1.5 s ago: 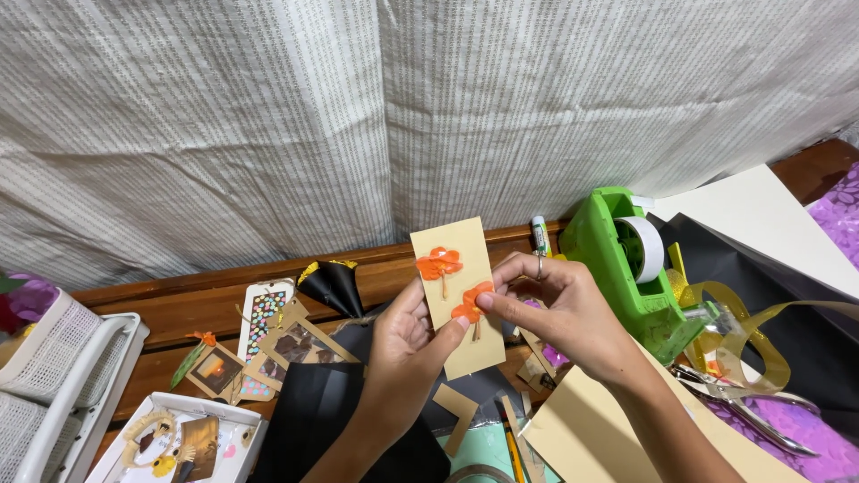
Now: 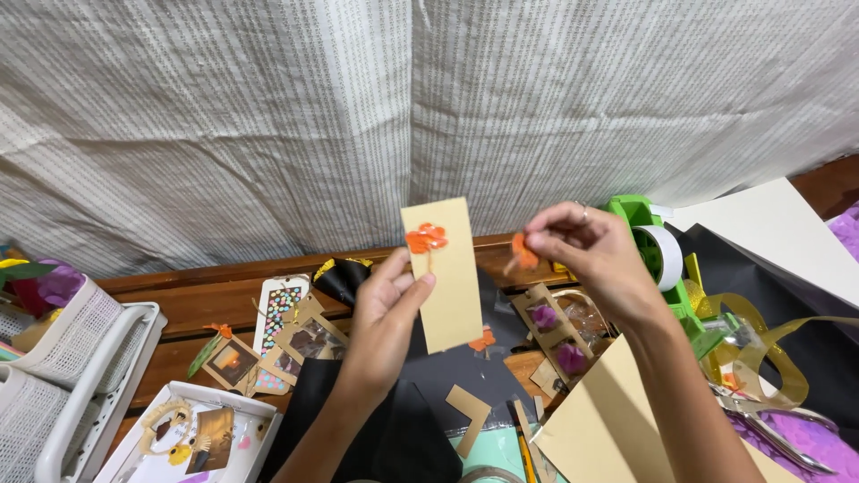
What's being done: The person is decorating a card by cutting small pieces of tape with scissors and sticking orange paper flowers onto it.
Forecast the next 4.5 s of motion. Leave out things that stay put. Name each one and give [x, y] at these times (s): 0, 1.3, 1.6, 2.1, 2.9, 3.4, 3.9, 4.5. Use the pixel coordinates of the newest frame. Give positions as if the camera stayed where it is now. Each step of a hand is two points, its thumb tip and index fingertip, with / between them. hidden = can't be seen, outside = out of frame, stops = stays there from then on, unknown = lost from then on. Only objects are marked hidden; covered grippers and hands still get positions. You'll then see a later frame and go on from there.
small tan card with an orange flower: [443, 275] [483, 313] stops
orange paper flower: [523, 251] [497, 309] stops
left hand: [433, 276]/[448, 248] [493, 314]/[498, 283] [492, 312]/[495, 282] [494, 315]/[496, 284] [490, 312]/[495, 281] [491, 311]/[495, 286] stops
right hand: [525, 247]/[521, 240] [505, 294]/[506, 305] [505, 309]/[503, 307] [505, 307]/[504, 311] [508, 299]/[501, 311] [515, 301]/[508, 307] [504, 310]/[504, 318] [509, 311]/[510, 315]

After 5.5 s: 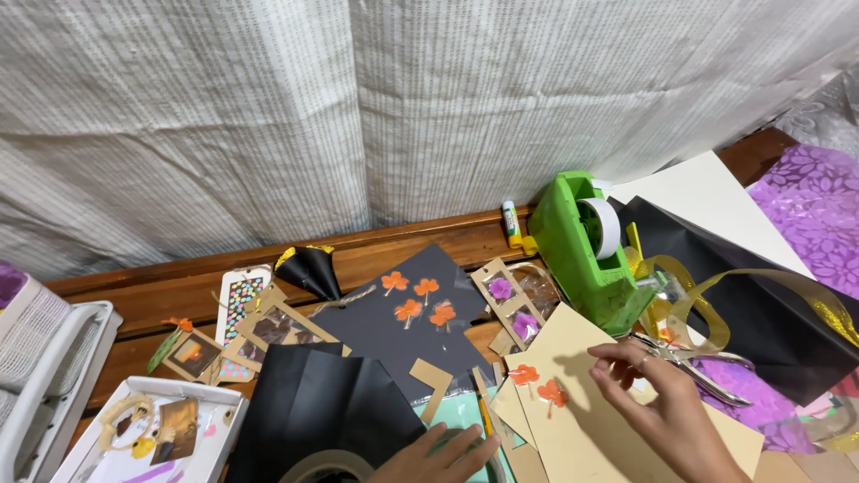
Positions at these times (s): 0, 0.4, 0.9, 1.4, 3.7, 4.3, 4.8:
white tape roll: hidden hidden [492, 427] [476, 454] [469, 462] hidden hidden
left hand: outside/[508, 460] outside/[498, 455] outside/[497, 365] [492, 481]/[491, 412] outside/[492, 438] [456, 481]/[489, 430] outside/[493, 425]
right hand: [597, 380]/[587, 360] [581, 478]/[569, 471] outside/[541, 394] [503, 457]/[507, 461] outside/[596, 454] unknown

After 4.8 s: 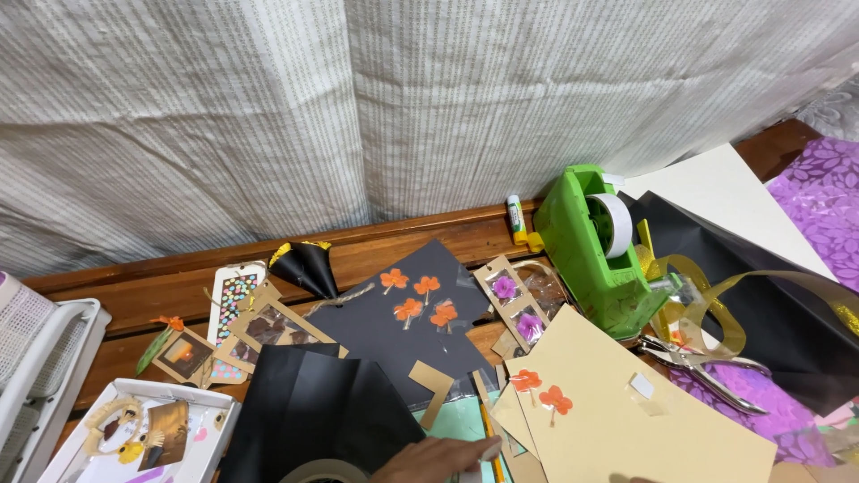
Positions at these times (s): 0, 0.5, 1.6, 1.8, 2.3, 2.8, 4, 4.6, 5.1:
small tan card with an orange flower: [545, 412] [545, 412] [542, 425] [541, 423] [518, 379] [520, 382] [538, 359] [539, 357] [543, 371]
orange paper flower: [556, 400] [556, 400] [556, 400] [557, 408] [576, 404] stops
small piece of white-backed tape: [490, 452] [470, 458] [554, 352] [565, 338] [602, 333] [597, 375] [553, 345] [549, 341] [560, 358]
left hand: outside/[498, 436] [446, 454]/[478, 451] [525, 411]/[536, 331] [528, 409]/[539, 332] [519, 371]/[524, 350] [528, 379]/[531, 351] [547, 363]/[552, 344] [546, 359]/[556, 344] [560, 359]/[559, 333]

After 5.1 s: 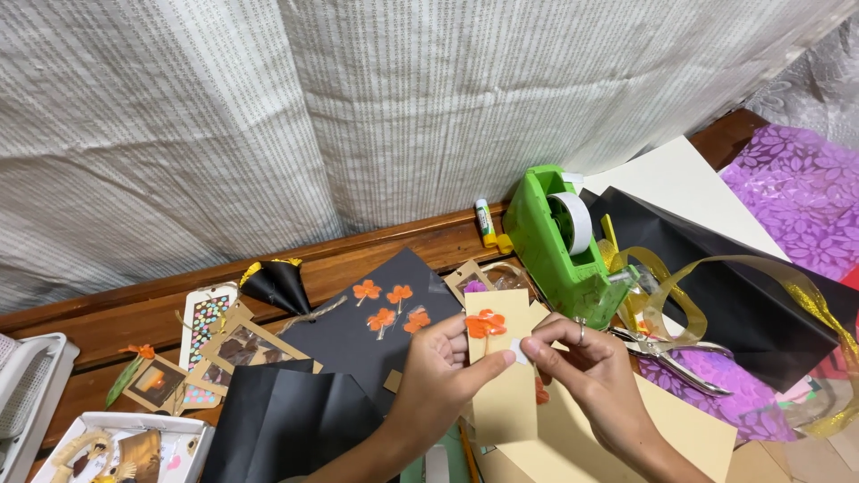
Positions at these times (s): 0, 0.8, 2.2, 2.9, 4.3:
small tan card with an orange flower: [501, 365] [498, 370] [516, 373] [519, 371] [518, 357]
small piece of white-backed tape: [518, 352] [517, 350] [532, 370] [534, 365] hidden
left hand: [515, 352]/[515, 327] [508, 338]/[495, 374] [531, 404]/[538, 382] [536, 408]/[542, 401] [517, 395]/[540, 345]
right hand: [528, 345]/[524, 357] [527, 363]/[521, 351] [535, 384]/[538, 371] [528, 378]/[538, 370] [512, 358]/[527, 364]

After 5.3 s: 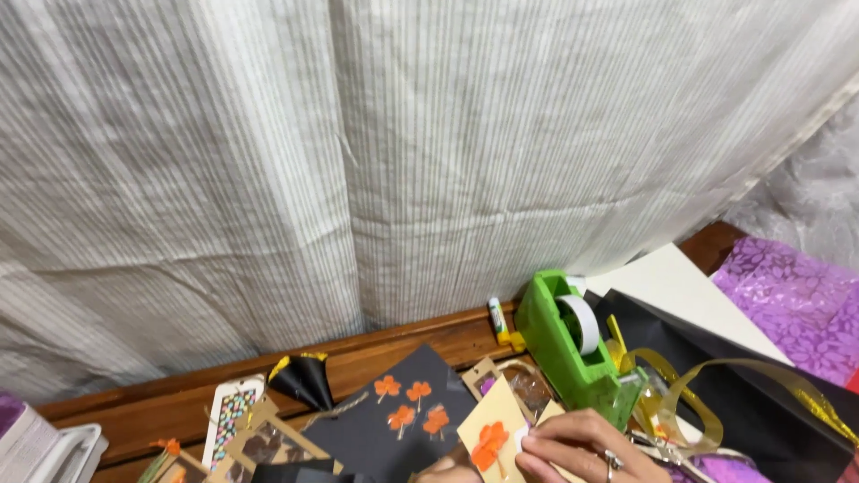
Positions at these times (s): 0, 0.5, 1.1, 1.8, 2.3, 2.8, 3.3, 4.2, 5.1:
small tan card with an orange flower: [502, 443] [509, 415] [504, 410] [512, 415] [522, 424] [531, 427] [490, 398] stops
orange paper flower: hidden hidden hidden hidden [558, 461] [558, 461] [558, 461] [554, 463] [562, 439]
small piece of white-backed tape: [521, 437] [529, 408] [521, 397] hidden hidden hidden hidden hidden hidden
right hand: [518, 460]/[517, 445] [530, 422]/[531, 410] [526, 422]/[523, 404] [538, 418]/[540, 420] [524, 427]/[526, 416] [535, 417]/[540, 427] [601, 378]/[606, 388] [558, 477]/[555, 462] [574, 442]/[559, 411]

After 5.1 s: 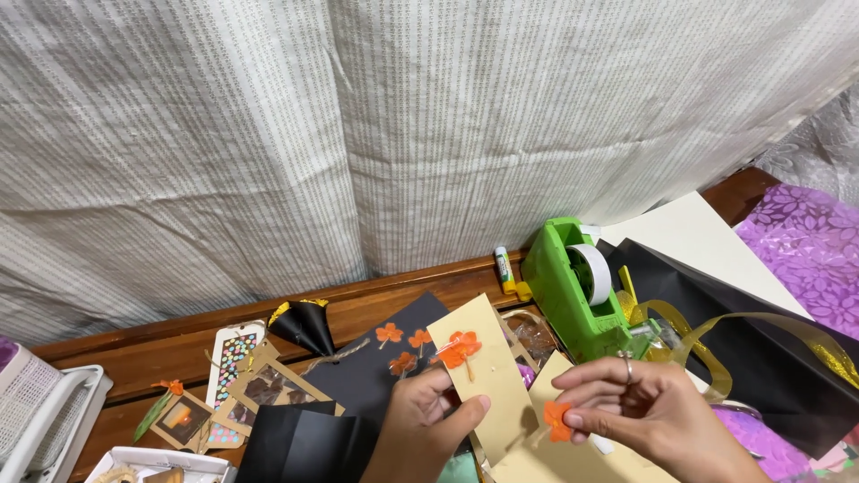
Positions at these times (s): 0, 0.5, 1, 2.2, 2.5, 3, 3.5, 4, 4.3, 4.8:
small tan card with an orange flower: [483, 378] [484, 378] [494, 385] [514, 413] [513, 414] [514, 413] [514, 413] [507, 409] [507, 408] [503, 418]
orange paper flower: [557, 420] [547, 438] [560, 430] [534, 409] [533, 408] [530, 409] [530, 409] [527, 399] [524, 396] [524, 404]
left hand: [490, 400]/[506, 382] [493, 404]/[508, 382] [499, 416]/[512, 396] [507, 436]/[534, 414] [508, 437]/[533, 417] [521, 437]/[532, 420] [524, 436]/[537, 418] [520, 423]/[531, 409] [518, 422]/[527, 411] [516, 409]/[525, 413]
right hand: [570, 422]/[555, 392] [559, 458]/[559, 448] [573, 428]/[570, 426] [538, 407]/[564, 387] [537, 406]/[560, 389] [537, 404]/[552, 391] [538, 404]/[553, 393] [544, 394]/[531, 376] [529, 402]/[530, 404] [517, 407]/[522, 419]

